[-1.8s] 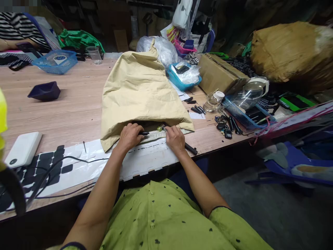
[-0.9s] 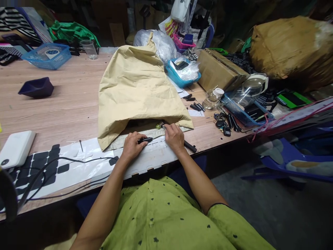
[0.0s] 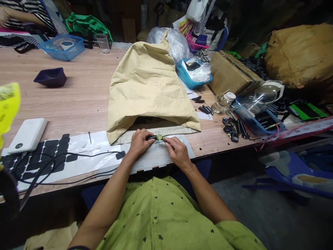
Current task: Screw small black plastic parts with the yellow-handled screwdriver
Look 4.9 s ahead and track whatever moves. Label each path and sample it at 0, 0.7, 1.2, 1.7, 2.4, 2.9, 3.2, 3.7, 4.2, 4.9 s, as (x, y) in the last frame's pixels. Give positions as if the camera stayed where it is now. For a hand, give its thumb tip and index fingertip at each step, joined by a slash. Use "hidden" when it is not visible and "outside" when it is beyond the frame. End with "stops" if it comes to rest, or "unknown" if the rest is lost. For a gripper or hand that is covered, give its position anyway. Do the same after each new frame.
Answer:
small hammer with yellow head and black handle: (164, 140) (163, 138) (159, 141) (170, 132) (169, 131) stops
small black plastic part: (152, 138) (153, 137) (152, 138) (153, 137) (151, 134) (150, 147) (154, 156) (164, 173) hidden hidden
left hand: (153, 139)/(154, 137) (154, 140)/(156, 137) (154, 141)/(153, 128) (153, 139)/(155, 137) (150, 134)/(152, 139) (152, 145)/(153, 150) (156, 152)/(158, 157) (166, 173)/(161, 181) (162, 179)/(162, 178) (136, 125)/(135, 124)
right hand: (167, 143)/(160, 139) (166, 141)/(161, 138) (161, 142)/(155, 138) (173, 133)/(169, 129) (170, 134)/(167, 130) stops

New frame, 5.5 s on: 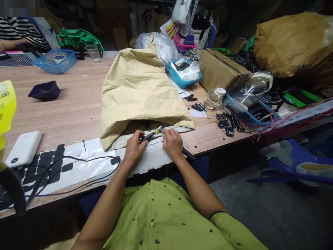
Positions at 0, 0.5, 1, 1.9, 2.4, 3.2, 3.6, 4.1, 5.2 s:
small hammer with yellow head and black handle: (162, 131) (162, 132) (165, 132) (159, 139) (162, 135) (168, 131) stops
small black plastic part: (147, 137) (147, 138) (149, 138) (150, 138) (152, 138) (160, 166) hidden hidden hidden
left hand: (145, 141)/(145, 135) (146, 142)/(148, 138) (147, 141)/(148, 137) (149, 141)/(151, 138) (149, 141)/(151, 138) (155, 164)/(157, 164) (156, 176)/(157, 170) (150, 126)/(147, 129) (148, 140)/(150, 137)
right hand: (164, 135)/(161, 131) (165, 135)/(162, 131) (168, 135)/(163, 130) (162, 142)/(155, 138) (165, 138)/(159, 134) (171, 135)/(168, 131) (171, 136)/(167, 131) (169, 136)/(166, 131) (172, 136)/(167, 131)

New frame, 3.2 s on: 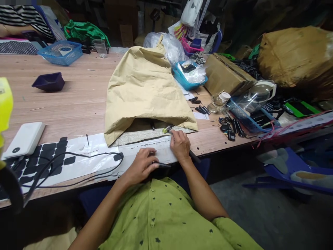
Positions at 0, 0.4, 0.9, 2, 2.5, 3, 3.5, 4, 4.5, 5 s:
small hammer with yellow head and black handle: (170, 131) (170, 132) (169, 131) (170, 133) (164, 139) (164, 138) (163, 139) (164, 138) (165, 137) (160, 139)
left hand: (156, 163)/(158, 163) (156, 175)/(158, 169) (153, 125)/(149, 128) (150, 139)/(152, 136) (151, 140)/(153, 136) (149, 138)/(153, 136) (150, 139)/(153, 137) stops
right hand: (173, 136)/(170, 131) (173, 136)/(169, 131) (171, 136)/(168, 131) (174, 136)/(169, 131) (165, 142)/(161, 138) (166, 142)/(161, 138) (165, 143)/(160, 139) (166, 142)/(161, 138) (167, 142)/(162, 137) (163, 143)/(156, 138)

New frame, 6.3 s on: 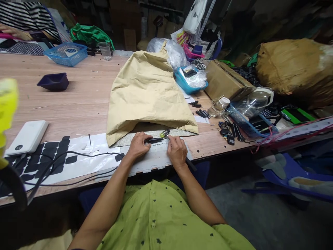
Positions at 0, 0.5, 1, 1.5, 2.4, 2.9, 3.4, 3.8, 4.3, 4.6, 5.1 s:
small hammer with yellow head and black handle: (168, 137) (167, 137) (167, 137) (167, 137) (165, 137) (166, 137) (168, 137) (163, 139) (162, 139) (160, 138) (168, 135)
small black plastic part: (153, 140) (151, 141) (156, 163) hidden hidden hidden hidden hidden hidden hidden hidden
left hand: (148, 145)/(153, 138) (151, 143)/(151, 142) (154, 159)/(153, 174) (157, 181)/(154, 185) (140, 125)/(142, 119) (149, 141)/(150, 136) (147, 141)/(149, 138) (149, 140)/(151, 137) stops
right hand: (171, 141)/(167, 136) (170, 141)/(166, 136) (170, 141)/(166, 136) (170, 141)/(166, 136) (169, 141)/(165, 136) (169, 141)/(165, 136) (172, 141)/(167, 135) (166, 143)/(161, 139) (164, 143)/(158, 138) (163, 142)/(157, 137) (172, 139)/(166, 133)

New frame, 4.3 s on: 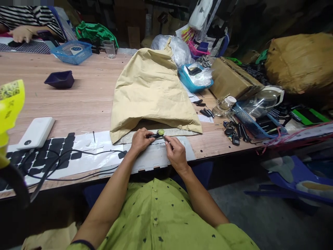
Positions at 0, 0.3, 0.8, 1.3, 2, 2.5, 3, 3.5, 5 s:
small hammer with yellow head and black handle: (164, 138) (163, 137) (170, 134) (174, 133) stops
small black plastic part: (155, 136) (155, 136) (156, 136) (154, 132) (163, 173) hidden hidden hidden hidden
left hand: (153, 138)/(155, 135) (153, 138)/(155, 135) (153, 138)/(155, 136) (149, 131)/(148, 139) (159, 173)/(159, 172) (157, 178)/(157, 175) stops
right hand: (167, 142)/(161, 136) (166, 141)/(159, 136) (174, 138)/(168, 132) (178, 138)/(174, 133) stops

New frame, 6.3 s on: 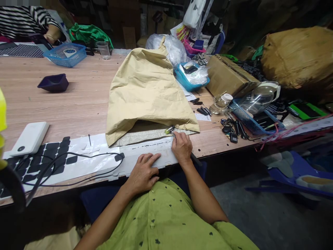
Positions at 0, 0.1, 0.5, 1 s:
small hammer with yellow head and black handle: (173, 133) (173, 133) (180, 135) (208, 134)
left hand: (157, 177)/(157, 176) (157, 177)/(157, 176) (168, 183)/(166, 182) (197, 181)/(196, 177)
right hand: (175, 138)/(172, 132) (175, 138)/(172, 132) (183, 139)/(178, 134) (208, 136)/(205, 132)

